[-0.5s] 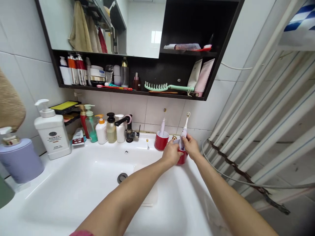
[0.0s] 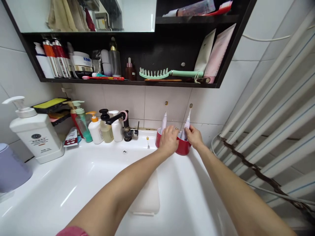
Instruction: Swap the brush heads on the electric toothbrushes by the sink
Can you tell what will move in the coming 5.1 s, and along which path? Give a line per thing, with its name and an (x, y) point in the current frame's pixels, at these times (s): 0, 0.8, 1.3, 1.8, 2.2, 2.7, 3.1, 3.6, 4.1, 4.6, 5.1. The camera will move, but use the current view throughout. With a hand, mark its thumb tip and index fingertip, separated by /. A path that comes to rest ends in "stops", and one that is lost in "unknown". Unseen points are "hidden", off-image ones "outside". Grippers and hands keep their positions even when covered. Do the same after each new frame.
pink and blue electric toothbrush handle: (164, 125) (153, 167) (129, 212) outside outside outside (115, 213) (120, 204) outside outside outside
red cup with gold ornament: (159, 138) (150, 194) (140, 197) stops
white toothbrush head: (166, 108) (161, 134) (135, 146) (127, 169) (134, 167) (143, 160) (142, 144) (142, 141) stops
white toothbrush head: (148, 142) (148, 142) (148, 142) (148, 142) (148, 142) (148, 142) (148, 142) (143, 140) (154, 150) (149, 171) (147, 168)
left hand: (177, 140)/(179, 134) (147, 200)/(151, 194) (112, 215)/(129, 225) outside outside outside (102, 196)/(114, 213) (103, 194)/(119, 213) (100, 227)/outside outside outside
right hand: (186, 128)/(185, 126) (148, 158)/(150, 152) (119, 193)/(126, 171) (116, 188)/(117, 190) (124, 181)/(123, 185) (138, 167)/(136, 171) (143, 149)/(143, 151) (142, 142)/(142, 143) (141, 159)/(141, 162) (126, 199)/(132, 201) (120, 208)/(130, 208)

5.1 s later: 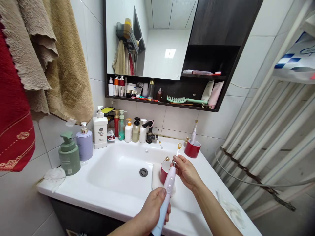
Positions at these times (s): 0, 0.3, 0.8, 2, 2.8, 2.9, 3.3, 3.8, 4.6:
pink and blue electric toothbrush handle: (165, 200) (165, 200) (167, 198) (173, 152) (180, 134) (180, 134) (179, 132) stops
red cup with gold ornament: (165, 172) (165, 172) (165, 172) (169, 174) (178, 145) stops
white toothbrush head: (178, 151) (177, 153) (178, 151) (186, 130) (184, 123) (184, 122) (180, 120) stops
left hand: (165, 187)/(169, 199) (165, 185)/(168, 197) (167, 184)/(172, 196) (170, 164)/(169, 160) (179, 145)/(178, 143) (179, 144)/(178, 142) (179, 143)/(178, 138) (193, 130)/(180, 112) (167, 149)/(171, 166)
right hand: (174, 157)/(175, 160) (173, 157)/(172, 163) (174, 157)/(173, 164) (177, 146)/(176, 146) (181, 132)/(179, 135) (181, 132)/(179, 135) (183, 132)/(180, 132) (190, 131)/(199, 118) (184, 141)/(184, 146)

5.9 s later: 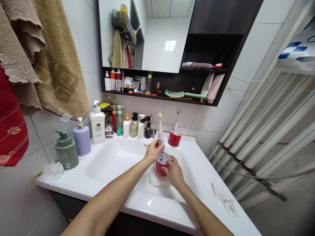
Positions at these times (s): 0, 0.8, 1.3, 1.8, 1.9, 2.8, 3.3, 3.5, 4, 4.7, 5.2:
Hello Kitty electric toothbrush handle: (161, 144) (157, 181) (159, 185) (159, 187) (160, 187) (153, 175) (156, 172) (154, 172) (160, 191) stops
white toothbrush head: (160, 122) (167, 143) (169, 146) (167, 147) (168, 148) (164, 141) stops
white toothbrush head: (159, 139) (159, 139) (159, 139) (159, 139) (159, 139) (159, 139) (159, 139) (159, 137) (173, 148) stops
left hand: (164, 146)/(163, 145) (161, 167)/(161, 170) (158, 171)/(163, 180) (159, 172)/(163, 180) (158, 172)/(163, 181) (151, 157)/(155, 166) (152, 155)/(157, 166) (151, 157)/(155, 167) (160, 176)/(164, 188) stops
right hand: (165, 167)/(165, 166) (164, 150)/(161, 151) (164, 153)/(163, 156) (163, 153)/(162, 156) (163, 153)/(162, 156) (164, 142)/(165, 143) (159, 140)/(158, 139) (159, 140)/(158, 140) (170, 149)/(171, 153) (168, 152)/(169, 157) (168, 151)/(167, 158)

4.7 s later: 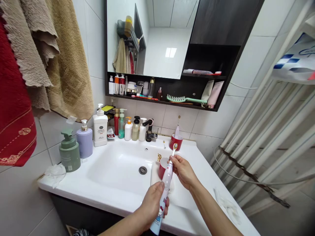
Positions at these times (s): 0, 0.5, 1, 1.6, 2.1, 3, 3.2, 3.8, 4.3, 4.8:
Hello Kitty electric toothbrush handle: (163, 197) (164, 197) (163, 194) (174, 148) (171, 156) (195, 138) (195, 137) (193, 136) stops
pink and blue electric toothbrush handle: (177, 132) (177, 132) (177, 132) (177, 132) (177, 132) (177, 132) (177, 132) (177, 143) (170, 160) (171, 157)
red cup with gold ornament: (163, 170) (163, 170) (163, 170) (166, 170) (169, 172) (192, 150) stops
red cup with gold ornament: (175, 142) (175, 142) (175, 142) (175, 142) (175, 142) (175, 142) (175, 142) (176, 153) (170, 174) (167, 174)
white toothbrush head: (174, 150) (175, 149) (173, 149) (189, 128) (174, 139) (199, 124) (198, 123) stops
white toothbrush head: (179, 120) (179, 120) (179, 120) (179, 120) (179, 120) (179, 120) (179, 120) (181, 127) (172, 140) (178, 131)
left hand: (163, 181)/(168, 192) (164, 179)/(169, 190) (162, 176)/(169, 187) (164, 158)/(165, 159) (170, 172)/(170, 169) (193, 149)/(192, 146) (190, 145)/(192, 142) (177, 153)/(177, 152) (169, 176)/(170, 174) (165, 171)/(164, 163)
right hand: (171, 156)/(172, 161) (171, 155)/(171, 161) (169, 154)/(169, 161) (176, 143)/(175, 142) (172, 152)/(170, 152) (195, 135)/(193, 136) (195, 135)/(194, 135) (179, 138)/(180, 137) (169, 154)/(168, 154) (171, 147)/(171, 146)

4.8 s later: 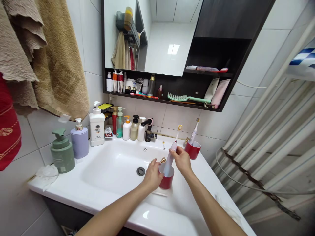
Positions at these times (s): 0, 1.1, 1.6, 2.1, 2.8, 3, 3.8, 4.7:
pink and blue electric toothbrush handle: (170, 159) (161, 182) (159, 185) (153, 174) (152, 172) (154, 175) (161, 193) (162, 192)
white toothbrush head: (164, 145) (164, 145) (164, 145) (164, 145) (162, 143) (170, 141) (177, 148) (174, 147)
white toothbrush head: (179, 132) (173, 144) (176, 140) (168, 145) stops
left hand: (163, 175)/(162, 166) (162, 176)/(164, 183) (159, 177)/(160, 186) (153, 166)/(154, 175) (152, 164)/(154, 173) (154, 167)/(155, 176) (160, 186)/(163, 196) (160, 180)/(166, 192)
right hand: (170, 150)/(170, 148) (168, 150)/(167, 153) (172, 146)/(171, 147) (168, 146)/(168, 148) (162, 145)/(161, 145) (166, 144)/(165, 145) (172, 152)/(175, 158) (170, 152)/(172, 159)

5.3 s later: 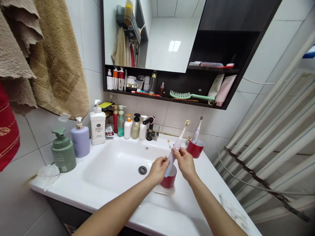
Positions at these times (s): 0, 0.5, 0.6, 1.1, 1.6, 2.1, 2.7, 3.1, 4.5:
Hello Kitty electric toothbrush handle: (196, 135) (196, 135) (196, 135) (196, 135) (196, 135) (196, 135) (196, 135) (196, 135) (181, 151)
pink and blue electric toothbrush handle: (172, 158) (171, 162) (174, 158) (186, 134) (184, 132) stops
red cup with gold ornament: (194, 148) (194, 148) (194, 148) (194, 148) (194, 148) (194, 148) (194, 148) (194, 148) (176, 170)
red cup with gold ornament: (168, 177) (169, 175) (171, 171) (182, 145) (181, 143) (182, 146) stops
white toothbrush head: (185, 128) (175, 142) (179, 139) (190, 120) (187, 119) stops
white toothbrush head: (200, 121) (200, 121) (200, 121) (200, 121) (200, 121) (200, 121) (200, 121) (200, 121) (186, 132)
left hand: (169, 163)/(169, 163) (169, 177)/(169, 175) (172, 172)/(172, 170) (183, 145)/(182, 144) (181, 143)/(181, 137) (190, 139)/(179, 123) (180, 118)/(191, 132) (181, 134)/(184, 152) (185, 160)/(182, 156)
right hand: (174, 149)/(172, 150) (171, 157)/(170, 159) (174, 153)/(173, 156) (185, 133)/(184, 135) (185, 132)/(185, 132) (189, 140)/(196, 127) (214, 128)/(201, 136) unknown

